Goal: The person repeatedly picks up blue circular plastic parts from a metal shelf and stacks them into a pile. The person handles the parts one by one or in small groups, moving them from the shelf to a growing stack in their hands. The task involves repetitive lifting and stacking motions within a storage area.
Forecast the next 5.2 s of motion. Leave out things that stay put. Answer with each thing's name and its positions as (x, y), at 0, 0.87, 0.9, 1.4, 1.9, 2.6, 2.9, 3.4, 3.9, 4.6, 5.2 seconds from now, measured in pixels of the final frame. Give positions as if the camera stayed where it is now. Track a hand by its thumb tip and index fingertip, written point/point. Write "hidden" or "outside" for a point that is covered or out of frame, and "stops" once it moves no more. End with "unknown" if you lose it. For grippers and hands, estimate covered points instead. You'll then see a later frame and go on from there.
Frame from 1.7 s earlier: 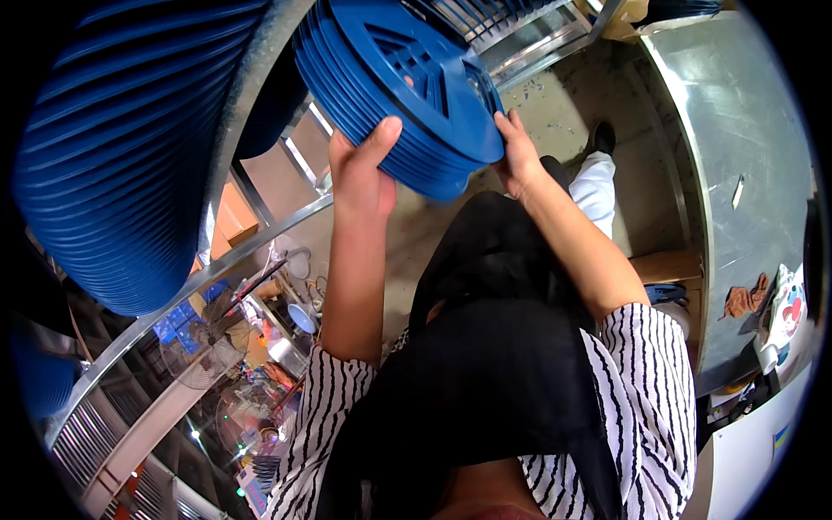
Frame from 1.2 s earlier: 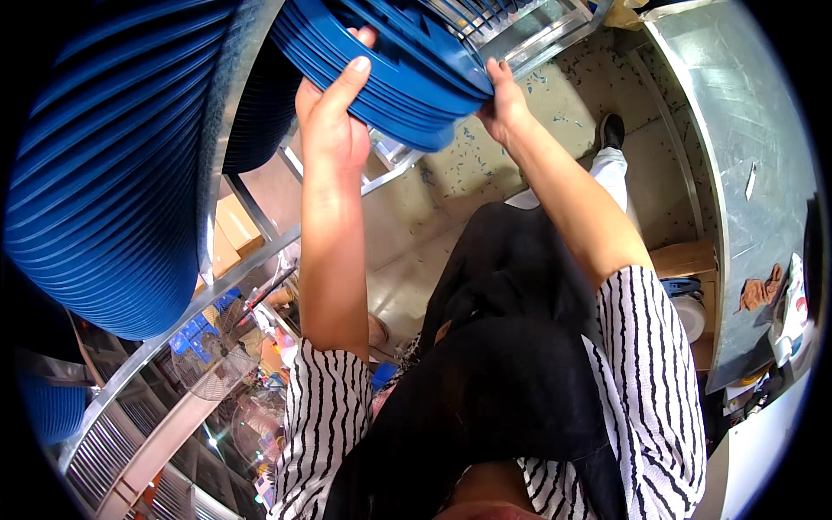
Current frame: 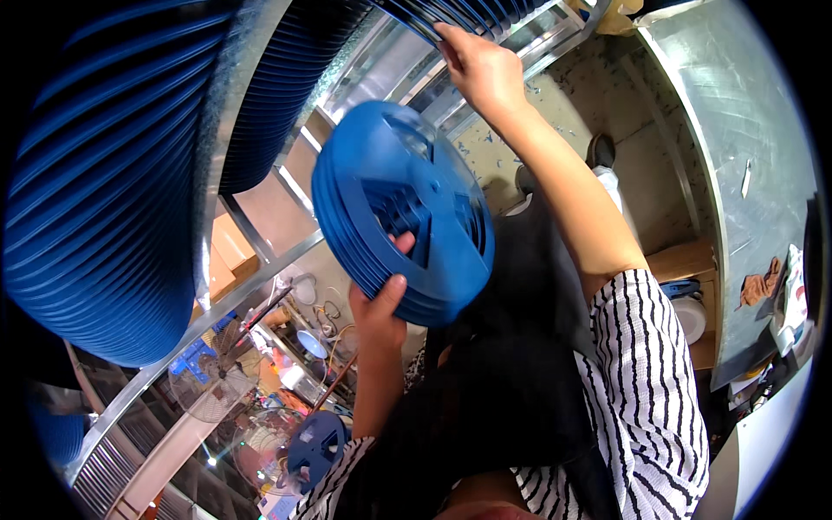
stack of blue plastic reels: (403, 212) (522, 257) (525, 258) (514, 241) (487, 240) (390, 125) (375, 98) (358, 85) (386, 160) (461, 259) (429, 294)
blue plastic reel: (413, 19) (431, 32) (419, 30) (395, 26) (402, 23) stops
blue plastic reel: hidden hidden hidden hidden hidden hidden hidden (372, 36) (372, 36) (385, 38) (507, 234)
left hand: (402, 278)/(385, 238) (548, 301)/(531, 280) (550, 301)/(532, 280) (547, 296)/(528, 271) (527, 297)/(506, 267) (443, 188)/(409, 142) (412, 142)/(387, 103) (394, 106)/(364, 76) (427, 220)/(398, 175) (493, 300)/(469, 270) (464, 315)/(441, 289)
right hand: (444, 46)/(440, 27) (539, 55)/(527, 28) (526, 45)/(513, 19) (436, 21)/outside (562, 254)/(551, 216) (477, 199)/(459, 133) (457, 164)/(439, 99) (459, 84)/(434, 53) (465, 56)/(414, 48) outside (586, 121)/(576, 107)

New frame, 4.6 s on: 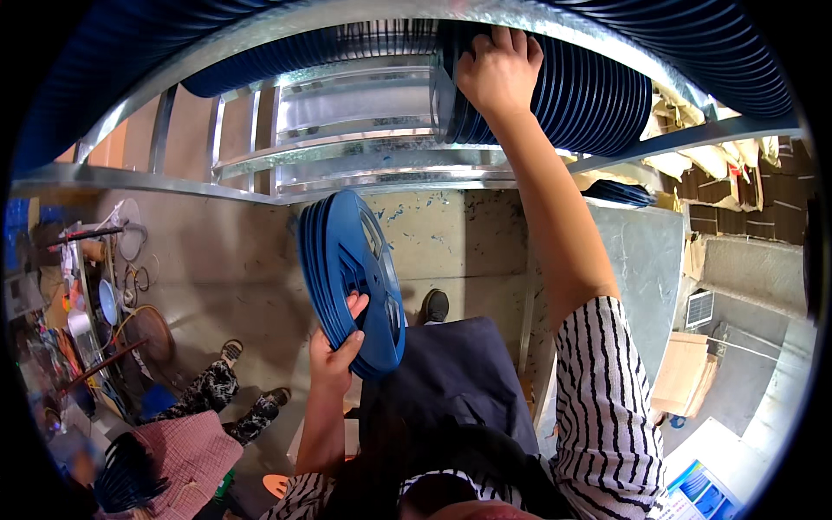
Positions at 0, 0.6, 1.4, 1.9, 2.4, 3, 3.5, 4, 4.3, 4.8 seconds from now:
stack of blue plastic reels: (351, 283) (307, 299) (355, 327) (356, 319) (355, 319) (357, 315) (382, 315) (368, 291) (380, 209) (403, 275)
blue plastic reel: (449, 84) (471, 257) (442, 135) (458, 121) (450, 100) (444, 88) (454, 98) stops
left hand: (362, 335)/(351, 297) (333, 335)/(319, 300) (374, 367)/(366, 342) (379, 364)/(371, 340) (379, 364)/(371, 340) (374, 362)/(364, 337) (393, 366)/(387, 339) (376, 346)/(367, 307) (400, 297)/(385, 245) (400, 308)/(380, 274)
right hand: (470, 56)/(478, 47) (551, 219)/(551, 209) (521, 116)/(503, 116) (525, 97)/(505, 98) (507, 58)/(485, 53) (466, 153)/(434, 129) (491, 133)/(447, 122) (468, 224)/(452, 189) (434, 308)/(445, 266) (437, 318)/(423, 279)

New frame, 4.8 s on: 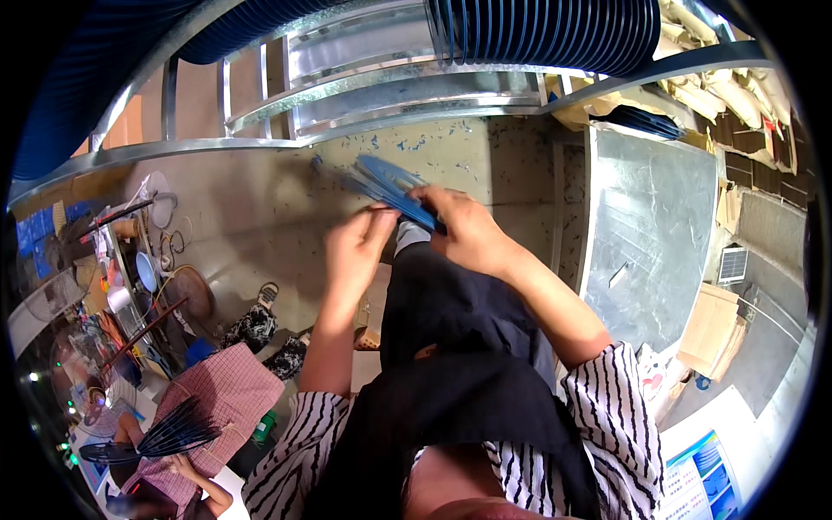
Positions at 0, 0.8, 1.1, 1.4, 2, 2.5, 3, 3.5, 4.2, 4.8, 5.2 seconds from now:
stack of blue plastic reels: (397, 195) (346, 115) (358, 52) (366, 28) (391, 24) outside outside (401, 15) (402, 10) stops
blue plastic reel: hidden hidden hidden hidden hidden hidden hidden hidden (434, 11) (451, 50) (469, 249)
left hand: (394, 227)/(376, 196) (345, 170)/(341, 139) (340, 74)/(343, 41) (353, 32)/(358, 2) (384, 39)/(389, 6) outside outside outside outside (317, 231)/(333, 225) (412, 200)/(404, 194)
right hand: (435, 237)/(416, 197) (420, 206)/(424, 203) (414, 135)/(378, 127) (423, 98)/(395, 88) (435, 101)/(406, 88) (444, 111)/(417, 105) (428, 179)/(413, 175) (454, 215)/(443, 212) (442, 24)/(447, 14) (481, 66)/(487, 63) (534, 309)/(529, 300)

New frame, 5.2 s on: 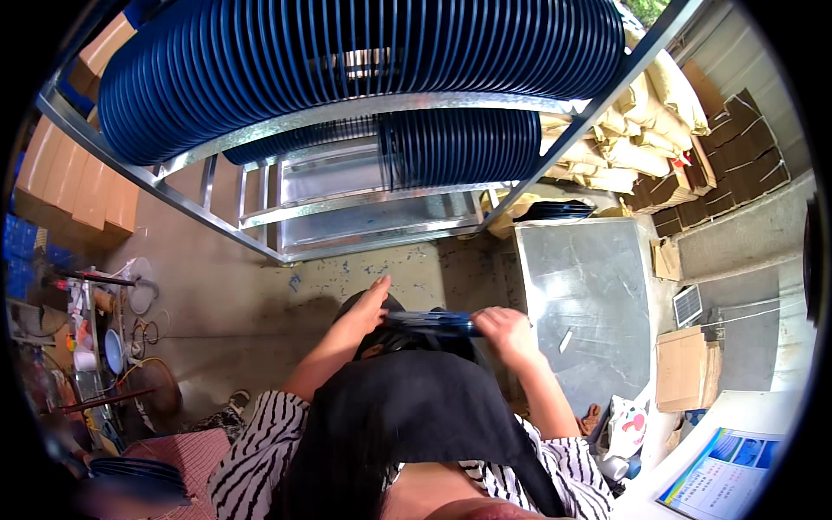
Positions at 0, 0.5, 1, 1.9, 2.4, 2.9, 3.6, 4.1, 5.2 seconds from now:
blue plastic reel: (432, 321) (411, 259) (459, 221) (464, 195) (410, 176) (390, 150) hidden hidden hidden
blue plastic reel: hidden hidden hidden hidden hidden hidden hidden (405, 146) (450, 339)
left hand: (387, 281)/(379, 285) (362, 296)/(368, 293) (377, 185)/(377, 159) (383, 159)/(390, 131) (386, 156)/(390, 127) (357, 135)/(354, 128) (387, 133)/(403, 139) (390, 141)/(398, 142) (399, 141)/(407, 141)
right hand: (484, 328)/(478, 319) (442, 302)/(467, 266) (506, 264)/(497, 263) (520, 232)/(512, 228) (425, 197)/(431, 182) (395, 222)/(415, 208) (404, 298)/(411, 293) (409, 155)/(412, 153) (458, 361)/(461, 361)

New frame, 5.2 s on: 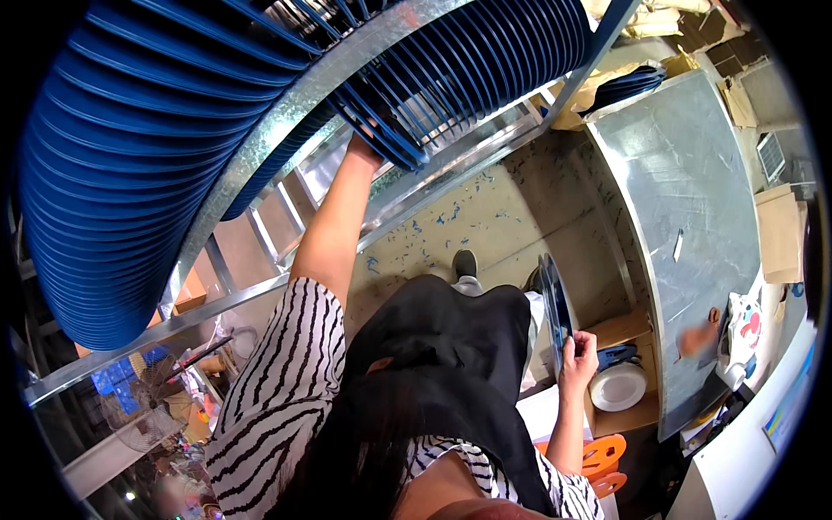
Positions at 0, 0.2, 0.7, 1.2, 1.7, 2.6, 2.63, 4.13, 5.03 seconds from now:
stack of blue plastic reels: (380, 127) (375, 146) (375, 158) (377, 116) (384, 114) stops
blue plastic reel: (556, 312) (536, 305) (532, 296) (528, 295) (528, 295) (478, 259) (473, 260) (497, 297) (513, 306)
left hand: (388, 97)/(399, 87) (398, 136)/(396, 112) (405, 153)/(401, 134) (386, 88)/(393, 82) (390, 77)/(404, 72) (427, 237)/(451, 239) (430, 249)/(455, 249) (465, 287)/(479, 288) (361, 88)/(357, 75)
right hand: (571, 338)/(574, 336) (562, 331)/(565, 328) (555, 322)/(557, 319) (551, 322)/(554, 320) (549, 322)/(552, 319) (470, 294)/(475, 279) (456, 298)/(459, 283) (479, 342)/(482, 319) (505, 335)/(509, 319)

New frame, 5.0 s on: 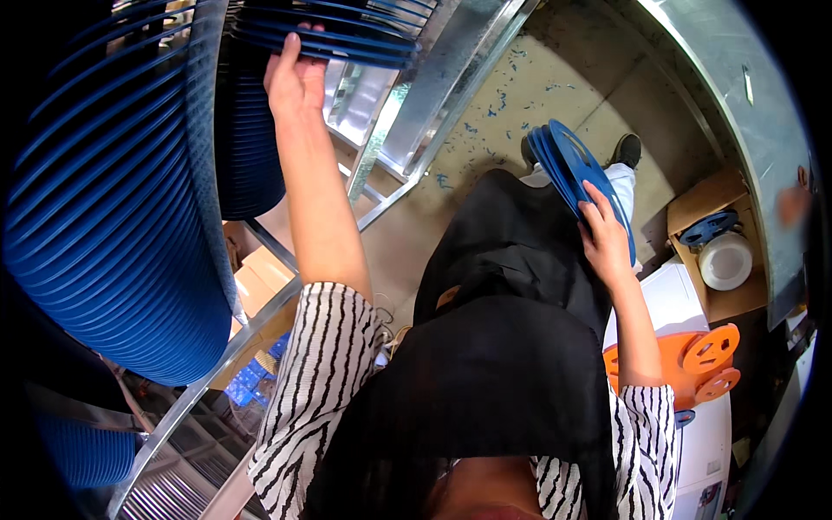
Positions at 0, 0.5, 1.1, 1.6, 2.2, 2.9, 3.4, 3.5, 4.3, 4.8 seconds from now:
stack of blue plastic reels: (331, 42) (365, 86) (325, 34) (334, 30) (349, 42) hidden hidden hidden hidden hidden
left hand: (296, 37)/(291, 27) (325, 104)/(317, 74) (299, 36)/(286, 19) (300, 33)/(303, 20) (417, 93)/(418, 94) outside outside outside unknown

